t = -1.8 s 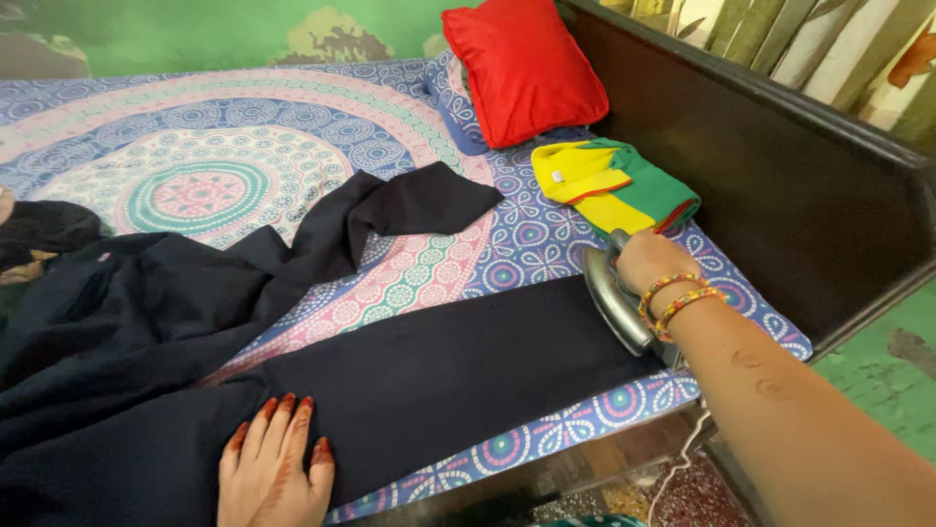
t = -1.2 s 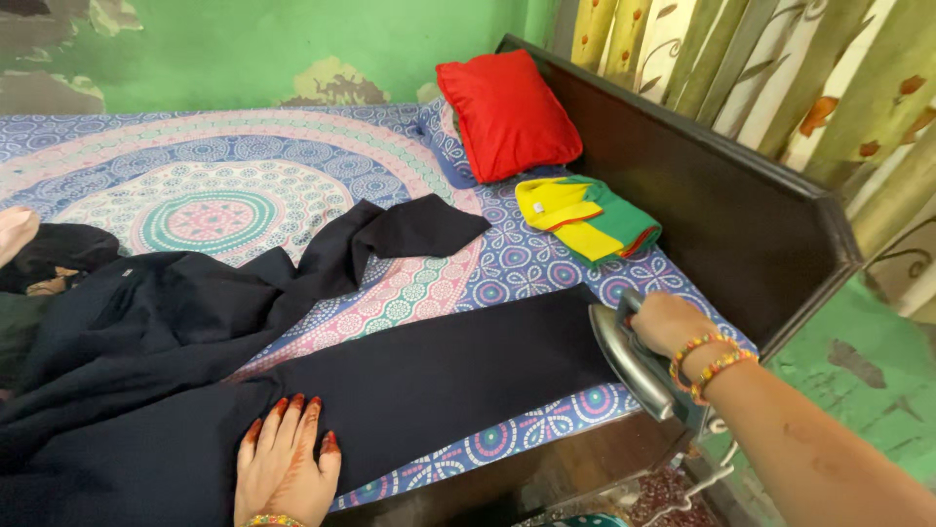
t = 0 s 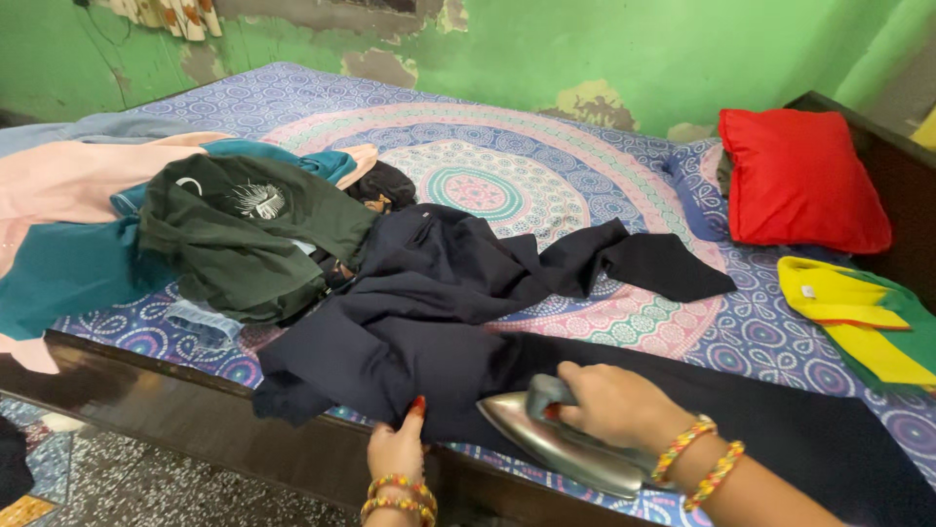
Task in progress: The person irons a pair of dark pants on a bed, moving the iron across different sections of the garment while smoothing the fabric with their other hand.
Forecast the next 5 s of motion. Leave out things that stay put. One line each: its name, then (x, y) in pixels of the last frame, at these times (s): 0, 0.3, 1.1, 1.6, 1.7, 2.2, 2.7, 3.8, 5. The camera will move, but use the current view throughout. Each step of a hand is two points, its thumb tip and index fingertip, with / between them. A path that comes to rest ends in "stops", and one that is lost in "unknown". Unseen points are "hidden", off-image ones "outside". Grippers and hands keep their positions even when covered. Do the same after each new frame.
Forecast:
silver clothes iron with grey handle: (563, 436) (522, 427) (544, 412) (609, 434) (607, 429) (564, 391) (618, 412) (621, 407) (644, 397)
left hand: (421, 398)/(413, 416) (416, 400)/(411, 404) (436, 415)/(416, 440) (431, 403)/(422, 444) (431, 401)/(422, 445) (431, 407)/(415, 440) (435, 409)/(414, 440) (417, 408)/(418, 433) (424, 402)/(407, 440)
right hand: (565, 416)/(573, 391) (529, 404)/(539, 381) (545, 380)/(566, 367) (613, 403)/(631, 391) (616, 397)/(634, 390) (564, 353)/(582, 345) (619, 379)/(641, 374) (626, 374)/(645, 370) (642, 361)/(660, 367)

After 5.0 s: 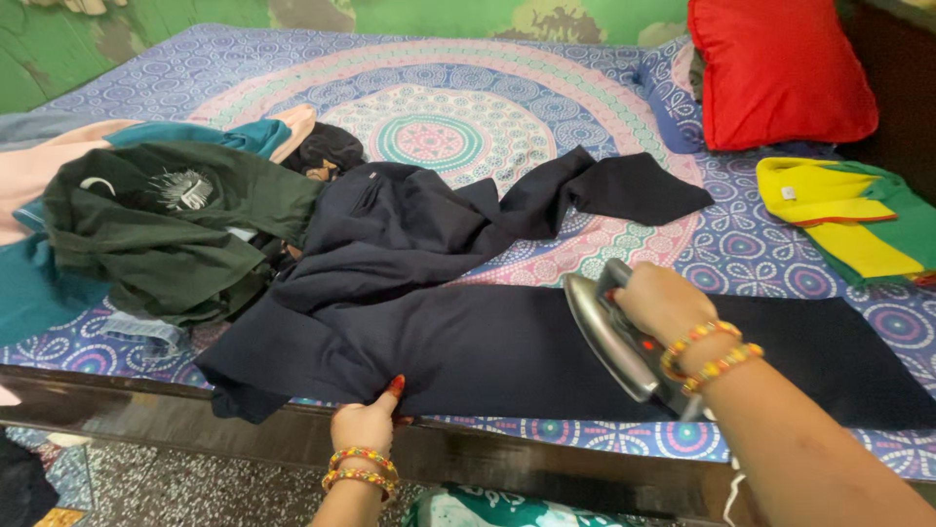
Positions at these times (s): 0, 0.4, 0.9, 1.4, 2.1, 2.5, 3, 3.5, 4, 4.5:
silver clothes iron with grey handle: (619, 334) (637, 350) (676, 368) (645, 325) (773, 375) (740, 333) (865, 394) (843, 341) (931, 426) outside
left hand: (401, 378)/(390, 417) (395, 385)/(371, 410) (523, 351)/(501, 313) (541, 348)/(512, 302) (543, 348)/(514, 302) (543, 347)/(515, 303) (539, 355)/(512, 312) (532, 353)/(506, 312) (529, 346)/(505, 305) (772, 436)/(743, 353)
right hand: (612, 298)/(632, 300) (632, 309)/(651, 310) (672, 327)/(697, 323) (636, 286)/(659, 286) (766, 329)/(802, 330) (739, 289)/(765, 291) (864, 349)/(898, 349) (858, 297)/(877, 300) (935, 377)/outside outside

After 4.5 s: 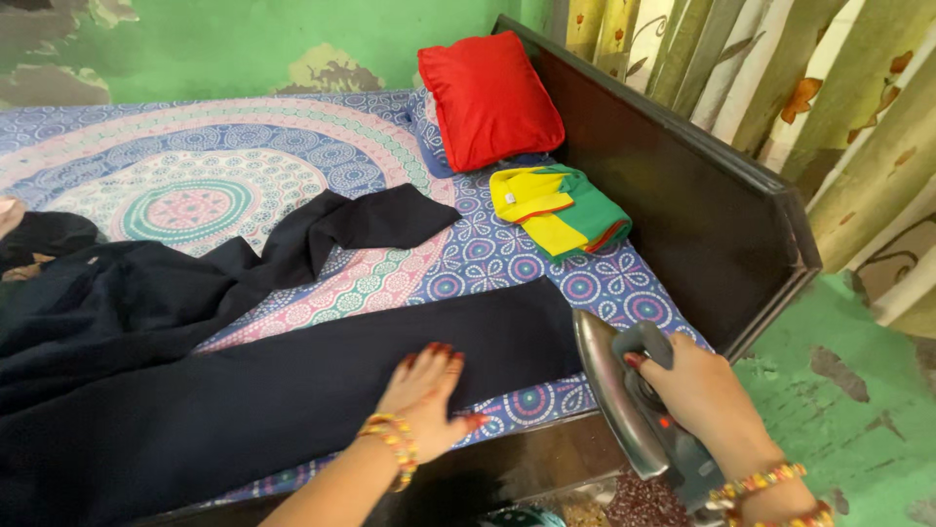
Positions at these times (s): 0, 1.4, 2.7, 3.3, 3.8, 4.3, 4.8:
silver clothes iron with grey handle: (641, 400) (817, 345) (434, 367) (463, 364) (473, 375) (428, 395) (337, 366)
dark navy pants: (187, 354) (218, 353) (226, 377) (193, 403) (189, 407) (215, 374) (164, 369)
left hand: (477, 416)/(452, 351) (613, 319)/(599, 301) (37, 461)/outside (215, 352)/(217, 345) (244, 379)/(239, 371) (194, 363)/(196, 355) (241, 392)/(244, 375)
right hand: (638, 360)/(664, 354) (814, 311)/(831, 326) (427, 333)/(444, 320) (461, 331)/(481, 316) (458, 344)/(477, 331) (431, 372)/(438, 351) (330, 340)/(344, 322)

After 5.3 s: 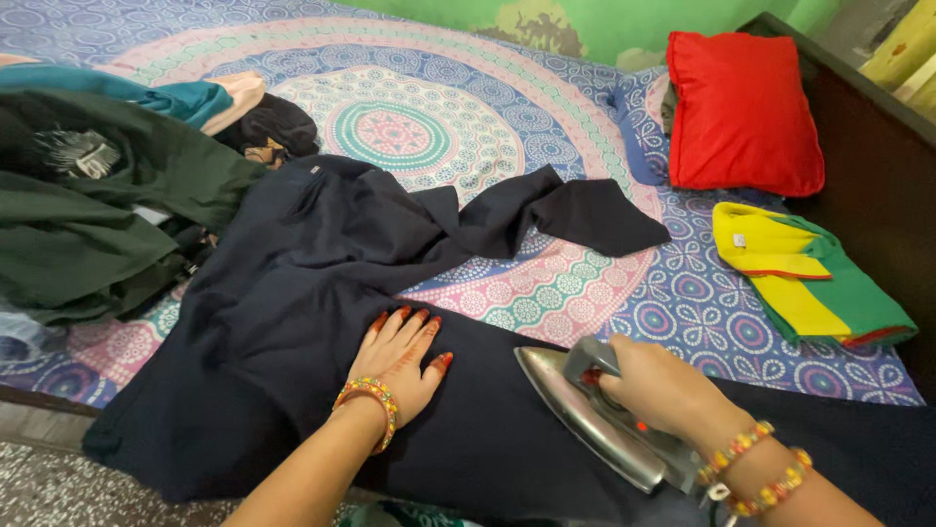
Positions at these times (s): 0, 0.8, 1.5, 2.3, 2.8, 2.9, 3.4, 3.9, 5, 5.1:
silver clothes iron with grey handle: (600, 414) (639, 433) (631, 413) (698, 425) (764, 515) (767, 510) (917, 524) outside (720, 431) (676, 425)
dark navy pants: (383, 307) (383, 307) (383, 307) (383, 307) (383, 307) (383, 307) (418, 300) (447, 296) (442, 310) (437, 308)
left hand: (447, 359)/(433, 318) (446, 358)/(433, 316) (447, 354)/(434, 315) (445, 357)/(433, 316) (471, 349)/(458, 319) (510, 355)/(502, 336) (671, 393)/(655, 357) (707, 352)/(692, 345) (270, 295)/(225, 284) (259, 305)/(192, 326)
right hand: (603, 382)/(616, 361) (640, 396)/(659, 377) (626, 372)/(649, 371) (703, 380)/(725, 377) (767, 467)/(799, 470) (778, 461)/(812, 468) (932, 473)/outside outside (731, 396)/(749, 386) (687, 393)/(706, 376)

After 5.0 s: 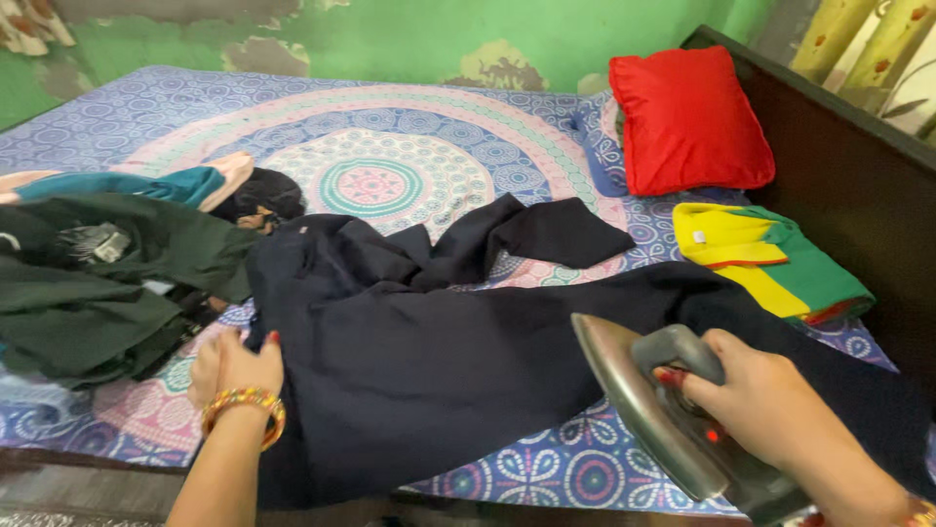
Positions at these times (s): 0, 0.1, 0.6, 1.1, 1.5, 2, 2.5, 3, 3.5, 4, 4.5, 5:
silver clothes iron with grey handle: (673, 410) (630, 408) (541, 396) (401, 406) (425, 385) (377, 426) (392, 411) (439, 399) stops
dark navy pants: (431, 337) (428, 336) (429, 336) (408, 325) (401, 323) (400, 331) (390, 332) (376, 337) (389, 334) (385, 333) (364, 338) (364, 338)
left hand: (274, 340)/(236, 334) (266, 350)/(211, 375) (254, 381)/(218, 399) (236, 397)/(208, 403) (243, 400)/(223, 410) (242, 397)/(232, 412) (240, 397)/(219, 410) (281, 413)/(265, 410) (313, 406)/(303, 401) (318, 408)/(307, 410) (299, 412)/(310, 397) (311, 422)/(289, 452)
right hand: (675, 375)/(694, 366) (634, 378)/(653, 361) (555, 385)/(560, 358) (400, 385)/(413, 358) (417, 357)/(431, 335) (378, 420)/(383, 390) (389, 389)/(395, 362) (437, 372)/(445, 347) stops

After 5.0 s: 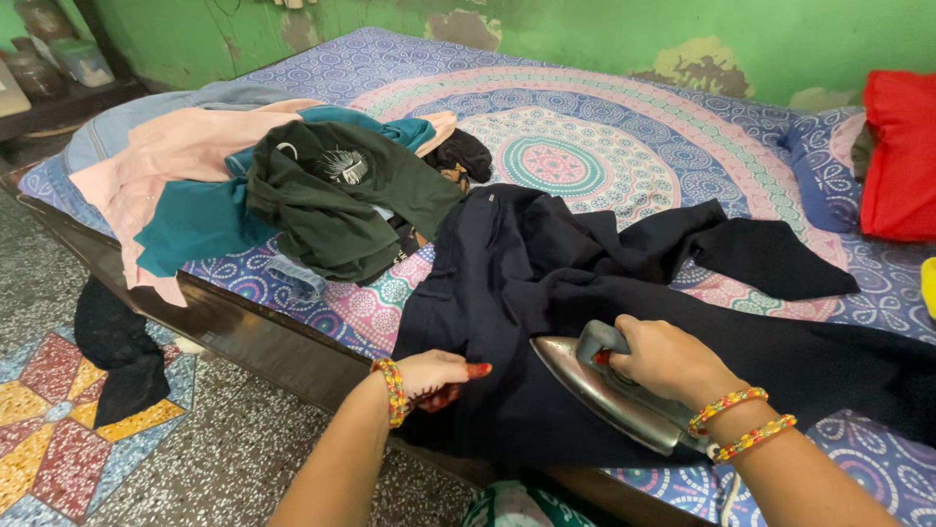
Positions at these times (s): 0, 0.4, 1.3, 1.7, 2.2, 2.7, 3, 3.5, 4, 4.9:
silver clothes iron with grey handle: (611, 388) (607, 384) (578, 398) (530, 390) (564, 383) (532, 363) (602, 377) (612, 355) (746, 422) (794, 450)
left hand: (488, 368)/(459, 388) (484, 370)/(466, 384) (472, 342)/(454, 309) (437, 316)/(442, 299) (447, 321)/(419, 284) (447, 325)/(421, 287) (449, 314)/(415, 281) stops
right hand: (615, 360)/(624, 340) (615, 358)/(623, 337) (593, 381)/(593, 352) (523, 365)/(538, 344) (562, 354)/(578, 333) (536, 331)/(553, 323) (611, 344)/(634, 335) (614, 320)/(636, 314) (752, 379)/(780, 379) (799, 406)/(828, 409)

